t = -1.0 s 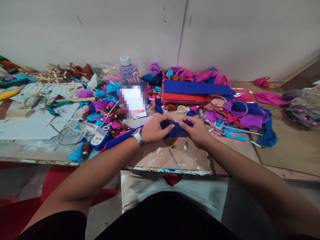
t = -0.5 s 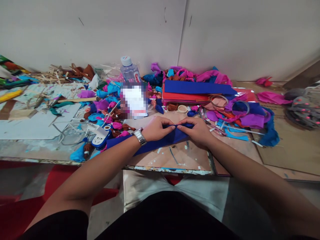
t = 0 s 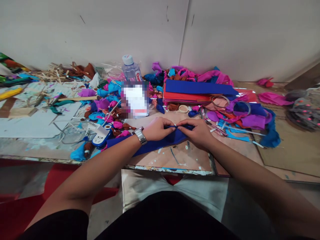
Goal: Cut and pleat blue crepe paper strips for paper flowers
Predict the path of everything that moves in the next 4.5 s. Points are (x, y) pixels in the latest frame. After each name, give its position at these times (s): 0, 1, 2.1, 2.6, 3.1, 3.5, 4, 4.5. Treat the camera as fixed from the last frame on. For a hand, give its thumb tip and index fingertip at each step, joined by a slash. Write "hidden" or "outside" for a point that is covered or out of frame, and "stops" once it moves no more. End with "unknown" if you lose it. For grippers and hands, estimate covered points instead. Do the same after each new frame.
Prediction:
left hand: (175, 128)/(174, 132) (177, 126)/(175, 131) (173, 127)/(176, 125) (175, 129)/(177, 129) (168, 127)/(175, 130) (176, 127)/(173, 130) stops

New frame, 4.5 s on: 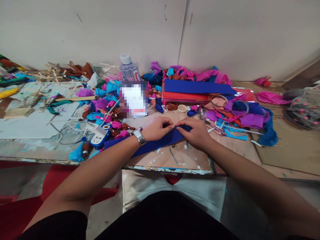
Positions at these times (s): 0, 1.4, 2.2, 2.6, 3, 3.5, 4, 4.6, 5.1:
blue crepe paper strip: (162, 141) (169, 138) (169, 138) (170, 138) (169, 138) (169, 139) (168, 137) stops

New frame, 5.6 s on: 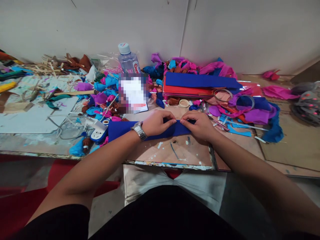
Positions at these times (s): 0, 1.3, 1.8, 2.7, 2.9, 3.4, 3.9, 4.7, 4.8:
left hand: (176, 121)/(175, 122) (172, 126)/(175, 128) (168, 124)/(175, 128) (174, 124)/(172, 128) (171, 123)/(172, 128) (168, 121)/(170, 124) (175, 123)/(173, 126) stops

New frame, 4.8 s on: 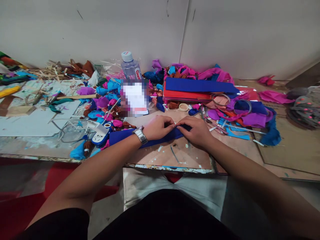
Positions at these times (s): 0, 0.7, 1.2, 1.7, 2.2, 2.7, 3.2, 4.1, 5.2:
blue crepe paper strip: (164, 139) (169, 137) (170, 136) (173, 134) stops

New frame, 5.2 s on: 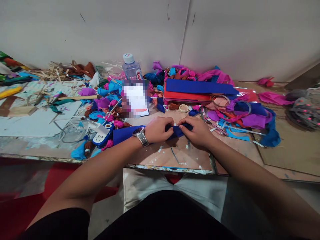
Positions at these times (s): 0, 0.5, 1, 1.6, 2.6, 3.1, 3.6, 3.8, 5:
blue crepe paper strip: (174, 134) (173, 136) (164, 142) (162, 143) (162, 141) (163, 140) (173, 136) (175, 135) (169, 139)

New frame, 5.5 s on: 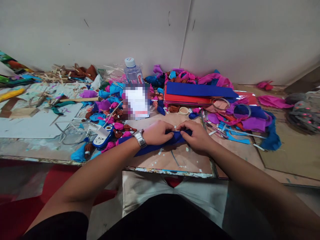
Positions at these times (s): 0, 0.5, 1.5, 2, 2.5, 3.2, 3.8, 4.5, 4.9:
blue crepe paper strip: (163, 145) (160, 147) (158, 147) (158, 147) (157, 148) (157, 148) (157, 145) (165, 136) (165, 133)
left hand: (172, 135)/(174, 137) (170, 134)/(172, 139) (172, 136)/(173, 138) (174, 132)/(173, 138) (175, 134)/(173, 138) (169, 134)/(173, 138) (168, 133)/(170, 137) (171, 126)/(167, 132) (164, 123)/(165, 128)
right hand: (182, 133)/(179, 132) (179, 134)/(176, 133) (178, 134)/(175, 133) (178, 134)/(175, 135) (179, 133)/(177, 132) (180, 132)/(177, 133) (181, 132)/(177, 133) (182, 130)/(179, 131) (186, 125)/(184, 125)

